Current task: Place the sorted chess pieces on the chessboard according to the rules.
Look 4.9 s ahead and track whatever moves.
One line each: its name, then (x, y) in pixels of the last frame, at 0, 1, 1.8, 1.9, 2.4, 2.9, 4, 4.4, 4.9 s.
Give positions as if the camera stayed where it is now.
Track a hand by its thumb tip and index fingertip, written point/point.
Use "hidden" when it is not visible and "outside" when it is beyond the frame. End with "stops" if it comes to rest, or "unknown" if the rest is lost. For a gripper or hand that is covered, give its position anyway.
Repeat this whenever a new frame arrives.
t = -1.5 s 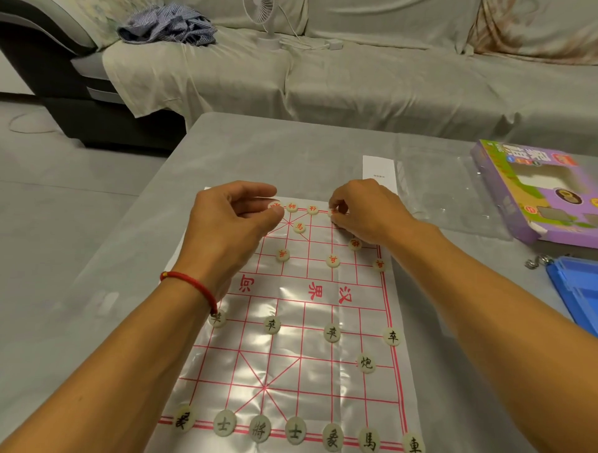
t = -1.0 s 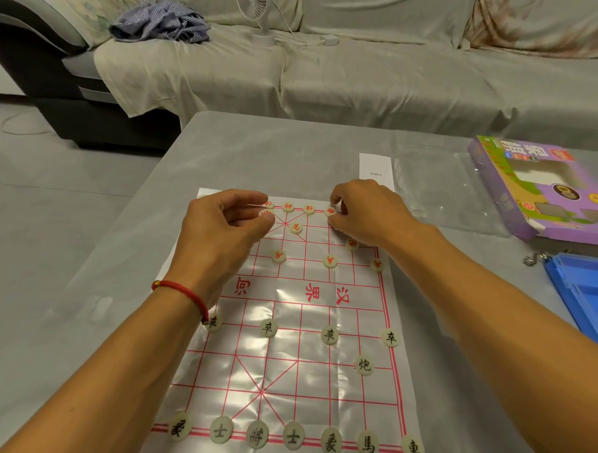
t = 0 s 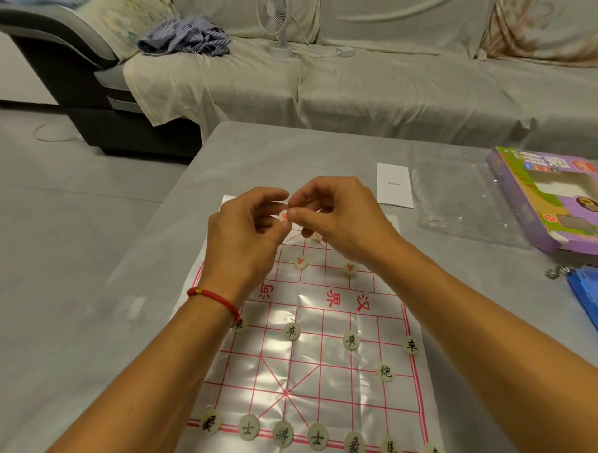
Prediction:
round chess piece with red character: (284, 217) (268, 211) stops
round chess piece with red character: (318, 237) (318, 237) (318, 237) (318, 237) (319, 234) (376, 220) (372, 223) (371, 223) (375, 225)
left hand: (295, 215)/(285, 187) (215, 199)/(202, 181) (242, 221)/(241, 200) (250, 226)/(251, 204) (252, 223)/(251, 190) (272, 222)/(277, 190) (265, 222)/(271, 188) (268, 221)/(272, 189) (288, 221)/(301, 194)
right hand: (288, 209)/(291, 201) (262, 209)/(268, 199) (334, 196)/(332, 189) (348, 204)/(345, 197) (309, 239)/(310, 227) (368, 215)/(382, 214) (368, 221)/(368, 212) (366, 226)/(366, 214) (411, 241)/(400, 227)

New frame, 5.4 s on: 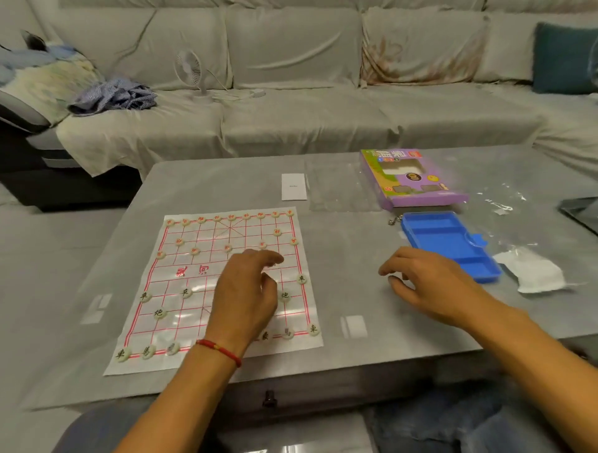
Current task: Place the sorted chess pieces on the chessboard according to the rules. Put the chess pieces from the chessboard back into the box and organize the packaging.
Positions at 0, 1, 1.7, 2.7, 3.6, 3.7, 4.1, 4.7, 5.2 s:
blue plastic case with clear lid: (448, 245) (415, 265) (371, 279) (384, 274) (387, 266) (398, 261) (401, 261) (384, 262) (385, 262)
left hand: (270, 274)/(281, 256) (431, 297)/(430, 265) (437, 320)/(393, 262) (421, 258)/(386, 233) (361, 225)/(361, 221) (335, 229)/(343, 231) (338, 234)/(330, 224) (419, 273)/(408, 256) (423, 274)/(408, 259)
right hand: (390, 275)/(378, 269) (456, 262)/(460, 248) (419, 271)/(417, 265) (428, 260)/(423, 254) (433, 254)/(427, 247) (431, 245)/(425, 236) (423, 240)/(425, 227) (433, 260)/(428, 256) (420, 256)/(424, 266)

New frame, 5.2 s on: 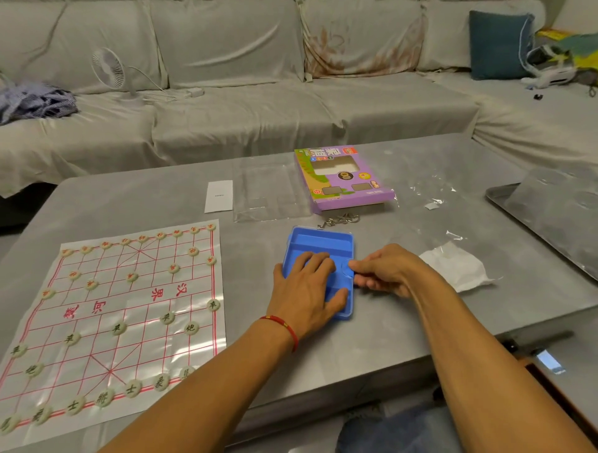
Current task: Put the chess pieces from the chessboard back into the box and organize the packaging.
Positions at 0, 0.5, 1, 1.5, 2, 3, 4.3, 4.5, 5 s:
blue plastic case with clear lid: (319, 272) (319, 272) (319, 271) (319, 275) (324, 285) stops
metal ring puzzle: (327, 222) (327, 222) (327, 222) (327, 222) (327, 222) (288, 215) (255, 228) (260, 228) (260, 228)
left hand: (346, 287)/(333, 271) (347, 287)/(335, 271) (349, 286)/(336, 268) (344, 287)/(335, 265) (281, 223)/(283, 205) (275, 245)/(265, 222) (235, 238)/(229, 215) (215, 211)/(212, 198) (235, 207)/(212, 198)
right hand: (349, 265)/(355, 274) (350, 264)/(357, 283) (349, 263)/(357, 284) (348, 271)/(359, 289) (342, 217)/(334, 213) (295, 208)/(287, 205) (268, 219)/(263, 218) (274, 210)/(267, 212) (288, 212)/(277, 212)

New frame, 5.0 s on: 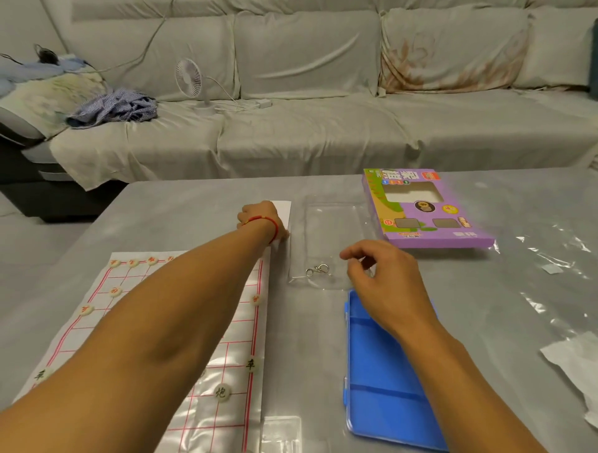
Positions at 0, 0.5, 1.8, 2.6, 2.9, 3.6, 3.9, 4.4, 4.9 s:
blue plastic case with clear lid: (391, 369) (391, 369) (408, 399) (388, 339) (385, 341) (378, 344) (376, 345) (416, 345) (409, 341)
small white paper leaflet: (278, 214) (282, 188) (342, 266) hidden hidden hidden hidden hidden hidden
clear plastic packaging tray: (330, 244) (330, 244) (350, 282) (380, 445) (389, 428) (383, 392) (381, 397) (428, 390) (426, 367)
metal ring puzzle: (318, 270) (318, 270) hidden outside outside outside outside (414, 447) (428, 427)
metal ring puzzle: hidden (364, 274) (381, 308) hidden hidden hidden hidden outside (498, 418)
left hand: (289, 234)/(265, 220) (280, 217)/(268, 205) (334, 290)/(320, 285) outside/(340, 379) (349, 418)/(333, 360) (364, 393)/(358, 347) (371, 376)/(356, 367) (419, 337)/(406, 302) (406, 235)/(408, 221)
right hand: (356, 258)/(343, 256) (378, 253)/(364, 250) (356, 391)/(445, 333) (332, 337)/(410, 284) (335, 323)/(408, 291) (384, 356)/(408, 313) (385, 358)/(404, 313) (500, 394)/(510, 365) (494, 341)/(487, 322)

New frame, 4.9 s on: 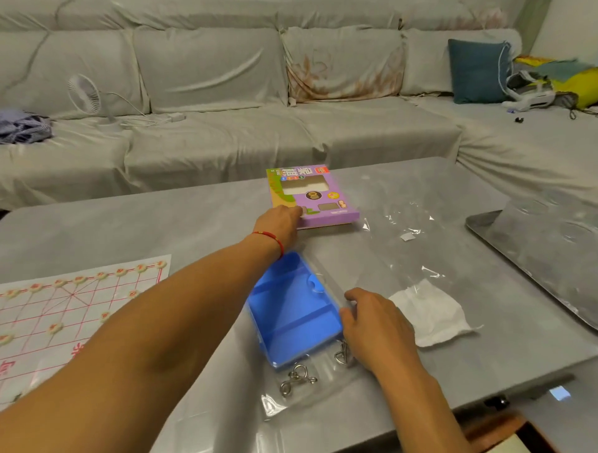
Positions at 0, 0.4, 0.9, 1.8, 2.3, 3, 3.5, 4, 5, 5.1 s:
purple cardboard game box: (310, 196) (282, 202) (264, 264) (270, 272) (262, 275) (256, 276) (250, 281) (252, 286) (260, 276) (262, 283)
clear plastic packaging tray: (301, 332) (295, 343) (295, 343) (295, 343) (295, 343) (295, 343) (295, 343) (295, 343) (295, 343) (302, 345)
left hand: (293, 226)/(297, 214) (248, 216)/(259, 200) (221, 302)/(236, 251) (206, 277)/(217, 247) (192, 268)/(210, 240) (222, 278)/(242, 231) (240, 285)/(239, 260) (246, 271)/(224, 291) (266, 261)/(261, 260) (264, 269)/(258, 272)
right hand: (350, 299)/(349, 285) (333, 289)/(339, 265) (329, 271)/(327, 253) (350, 251)/(358, 254) (341, 260)/(332, 257) (326, 265)/(316, 260) (315, 261)/(313, 265) (306, 270)/(324, 242) (342, 331)/(372, 321) (340, 345)/(387, 343)

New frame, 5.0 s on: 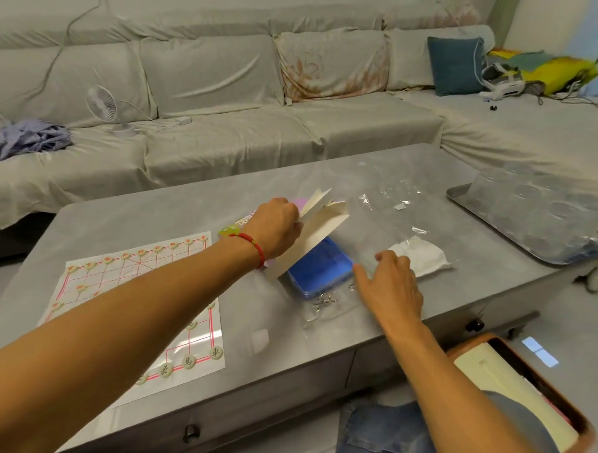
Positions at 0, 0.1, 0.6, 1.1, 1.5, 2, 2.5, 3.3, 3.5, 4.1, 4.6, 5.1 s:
blue plastic case with clear lid: (319, 266) (319, 266) (341, 293) (366, 311) (379, 338) (361, 324) (352, 312) (324, 257) (321, 258) (315, 260) (313, 260) hidden
purple cardboard game box: (294, 229) (297, 233) (292, 247) (288, 254) (289, 257) (286, 259) (292, 259) (315, 275) (314, 277) (308, 281) (310, 251) (302, 232)
clear plastic packaging tray: (323, 281) (325, 283) (347, 309) (373, 332) (388, 363) (373, 348) (362, 336) (335, 307) (332, 309) (320, 312) (305, 267) (298, 186)
metal ring puzzle: (322, 302) (322, 304) (354, 348) (391, 376) (449, 424) (426, 393) (389, 368) hidden hidden hidden (287, 270) hidden
metal ring puzzle: hidden hidden (389, 324) (431, 346) (471, 360) (451, 337) (426, 328) (360, 299) (354, 303) hidden hidden hidden
left hand: (299, 216)/(294, 219) (298, 222)/(292, 226) (296, 239)/(291, 228) (291, 251)/(286, 235) (294, 254)/(290, 248) (302, 265)/(297, 258) (324, 275)/(316, 265) (327, 288)/(329, 278) (320, 293)/(321, 286) (313, 302)/(315, 274) (264, 267)/(251, 239) (248, 183)/(249, 191)
right hand: (356, 263)/(376, 258) (354, 275)/(387, 275) (395, 324)/(417, 342) (407, 355)/(409, 343) (456, 379)/(453, 363) (431, 352)/(432, 343) (400, 334)/(401, 327) (347, 306)/(369, 317) (338, 314)/(412, 282) (335, 310)/(365, 283) (339, 254)/(374, 236) (356, 168)/(375, 156)

